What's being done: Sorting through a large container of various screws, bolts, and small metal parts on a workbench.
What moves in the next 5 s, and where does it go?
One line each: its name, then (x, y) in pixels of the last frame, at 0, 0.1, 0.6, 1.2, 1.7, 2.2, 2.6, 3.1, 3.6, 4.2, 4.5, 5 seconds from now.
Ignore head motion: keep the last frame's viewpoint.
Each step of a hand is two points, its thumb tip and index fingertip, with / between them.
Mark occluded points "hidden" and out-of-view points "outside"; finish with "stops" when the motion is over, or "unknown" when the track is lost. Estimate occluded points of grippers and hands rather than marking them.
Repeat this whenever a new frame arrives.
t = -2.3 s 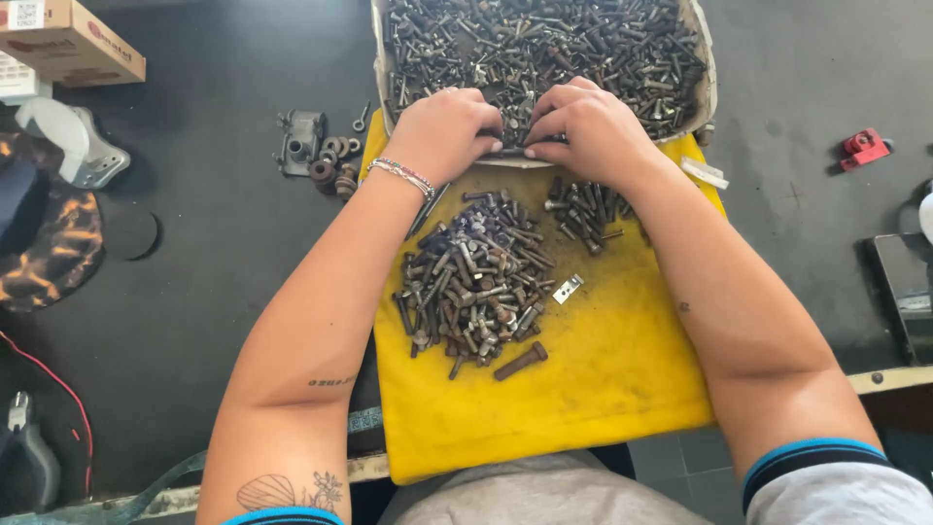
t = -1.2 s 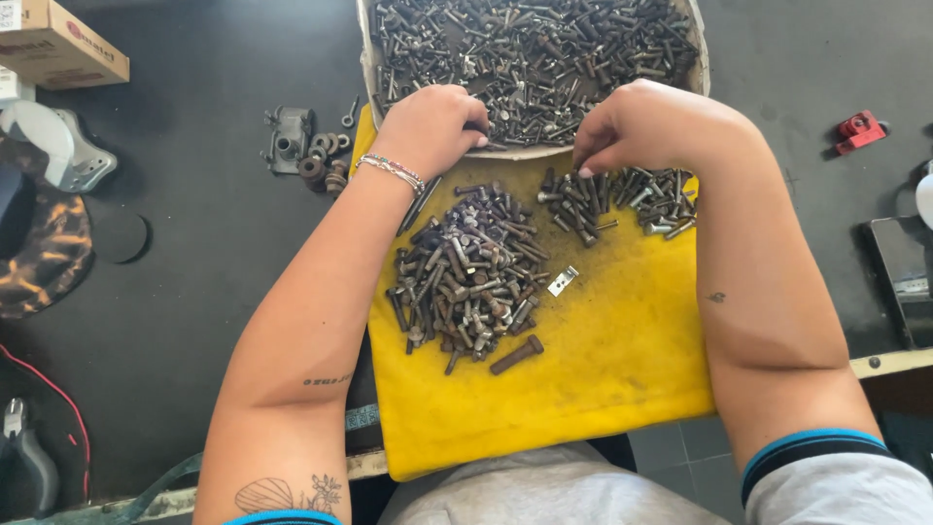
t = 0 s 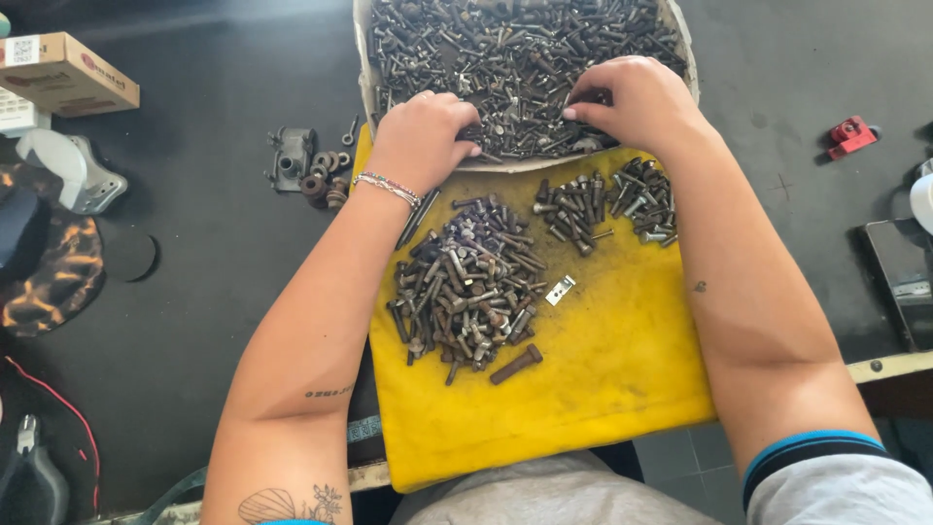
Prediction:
bolt with round washer: hidden hidden hidden hidden hidden (524, 98) (507, 120) (507, 112) (506, 111) (500, 122) (500, 125) (494, 209)
left hand: (477, 148)/(469, 129) (473, 143)/(468, 121) (472, 136)/(467, 119) (472, 135)/(468, 121) (473, 135)/(468, 122) (514, 125)/(504, 111) (510, 140)/(507, 127) (503, 131)/(508, 111) (510, 129)/(504, 116) (504, 140)/(497, 121) (499, 142)/(495, 119) (495, 226)/(497, 207)
right hand: (569, 111)/(578, 102) (572, 120)/(577, 108) (580, 121)/(575, 115) (576, 122)/(583, 118) (574, 121)/(589, 118) (534, 93)/(547, 87) (514, 125)/(529, 121) (509, 123)/(524, 98) (507, 121)/(511, 96) (498, 127)/(506, 106) (501, 136)/(506, 103) (571, 75)/(575, 41)

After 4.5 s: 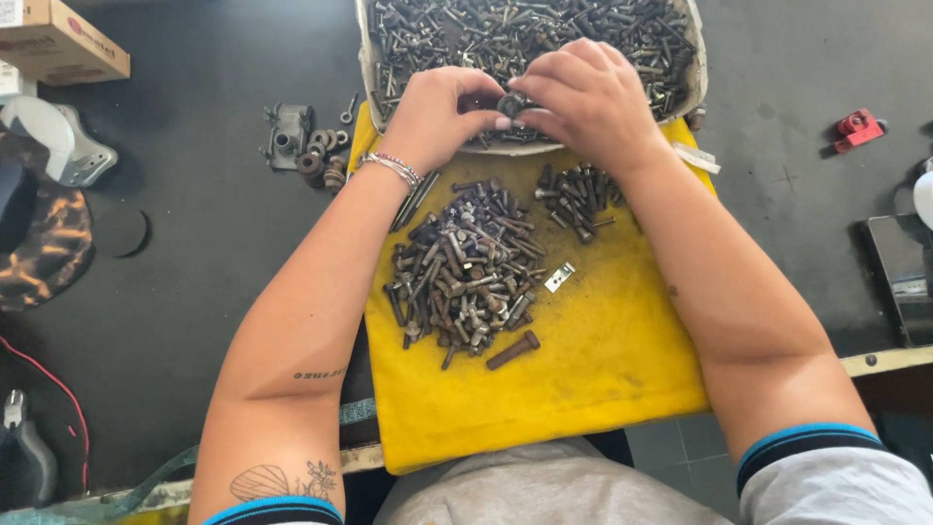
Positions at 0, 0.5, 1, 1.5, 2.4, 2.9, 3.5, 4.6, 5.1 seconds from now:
bolt with round washer: (509, 106) (500, 194) hidden hidden hidden hidden hidden hidden hidden
silver-headed bolt: hidden hidden hidden hidden (565, 87) (517, 175) (492, 201) hidden hidden
left hand: (507, 124)/(503, 101) (500, 211)/(503, 192) (474, 102)/(473, 80) (468, 103)/(464, 86) (544, 129)/(545, 86) (516, 188)/(507, 177) (486, 209)/(487, 199) (469, 101)/(477, 73) (470, 96)/(476, 77)
right hand: (509, 118)/(516, 83) (582, 57)/(588, 21) (676, 37)/(676, 20) (636, 61)/(636, 56) (572, 87)/(573, 71) (590, 43)/(584, 31) (656, 24)/(654, 14) (535, 46)/(541, 29) (563, 86)/(576, 74)

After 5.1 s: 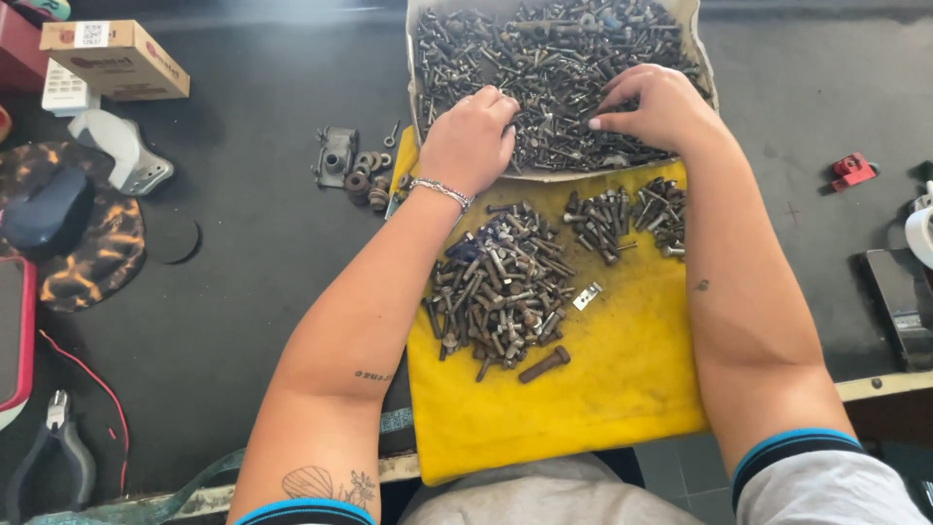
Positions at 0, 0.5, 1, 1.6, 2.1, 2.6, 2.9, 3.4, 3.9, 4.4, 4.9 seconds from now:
thick steel bolt: hidden (571, 33) (574, 33) (589, 26) (592, 212) (565, 245) (563, 235) hidden hidden hidden hidden
left hand: (508, 128)/(514, 112) (506, 129)/(505, 126) (505, 127)/(502, 128) (506, 129)/(502, 130) (512, 129)/(507, 130) (512, 127)/(514, 125) (499, 128)/(508, 115) (507, 132)/(508, 126) (510, 135)/(506, 128) (601, 71)/(602, 48) (600, 14)/(589, 26)
right hand: (593, 123)/(603, 113) (572, 46)/(582, 15) (571, 41)/(585, 24) (587, 31)/(594, 22) (604, 212)/(604, 201) (569, 256)/(564, 241) (571, 254)/(562, 222) (587, 211)/(595, 159) (587, 211)/(597, 158) (588, 207)/(601, 158) (598, 204)/(607, 156)

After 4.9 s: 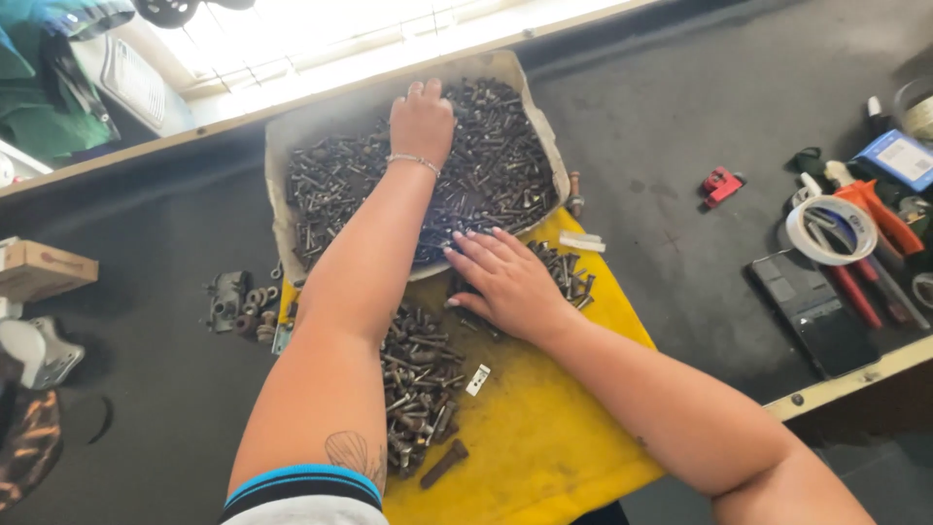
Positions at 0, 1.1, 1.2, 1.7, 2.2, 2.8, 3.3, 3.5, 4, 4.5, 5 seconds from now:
left hand: (441, 111)/(437, 122) (401, 335)/(407, 331) (394, 325)/(405, 316) (334, 244)/(330, 229) (330, 251)/(336, 245) (327, 254)/(337, 237) (323, 254)/(334, 232) (322, 254)/(332, 231) (328, 253)/(336, 236) (328, 254)/(337, 242) (328, 254)/(336, 244)

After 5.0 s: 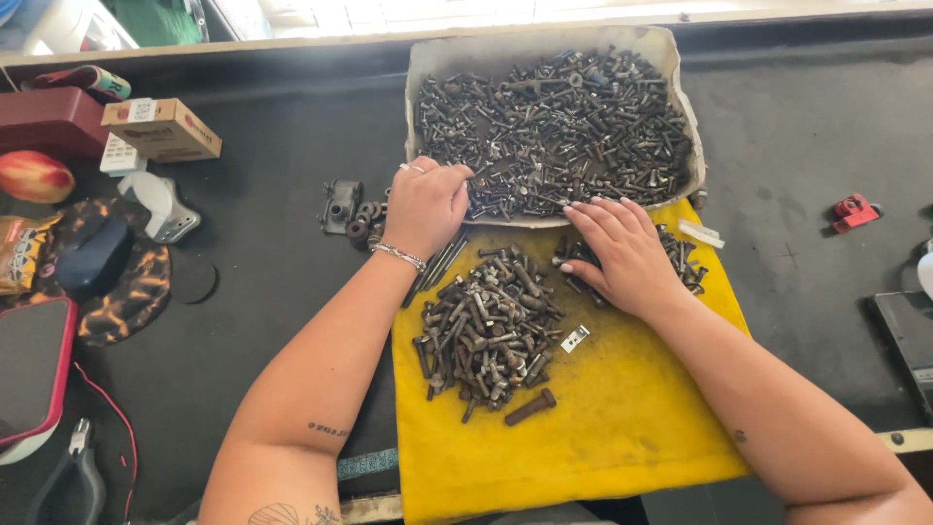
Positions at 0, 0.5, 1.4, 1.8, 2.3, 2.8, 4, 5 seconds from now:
left hand: (460, 182)/(468, 175) (460, 182)/(468, 176) (439, 109)/(445, 121) (437, 101)/(446, 111) (534, 255)/(530, 243) (480, 220)/(493, 192) (481, 241)/(472, 233) (505, 245)/(500, 238)

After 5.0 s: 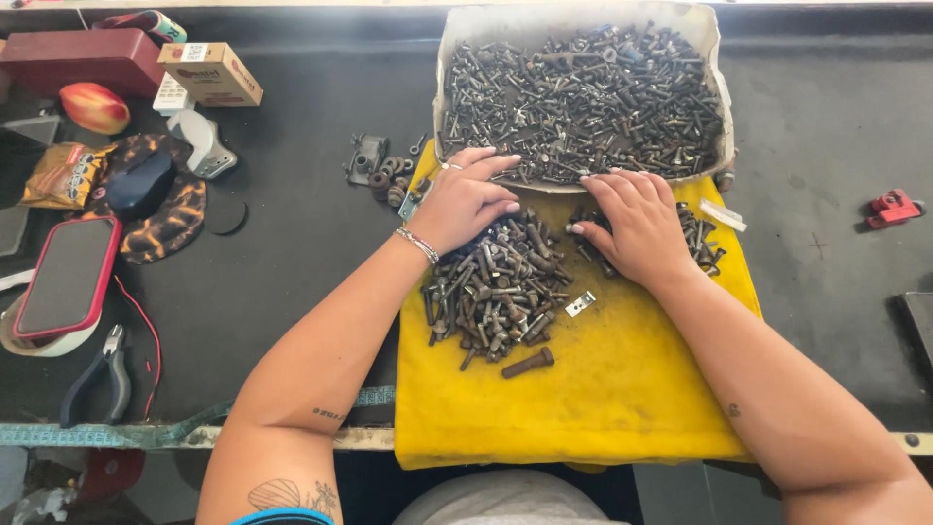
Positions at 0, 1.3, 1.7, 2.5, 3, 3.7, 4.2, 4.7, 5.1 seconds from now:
left hand: (517, 205)/(514, 199) (498, 183)/(498, 180) (495, 185)/(497, 181) (496, 184)/(498, 183) (498, 185)/(499, 179) (578, 74)/(576, 78) (692, 151)/(685, 146) (648, 208)/(657, 197) (487, 139)/(486, 123)
right hand: (573, 227)/(586, 178) (575, 229)/(588, 178) (573, 230)/(590, 177) (572, 232)/(589, 177) (572, 227)/(588, 177) (599, 238)/(605, 225) (581, 281)/(593, 266) (580, 283)/(578, 260) (574, 277)/(575, 258)

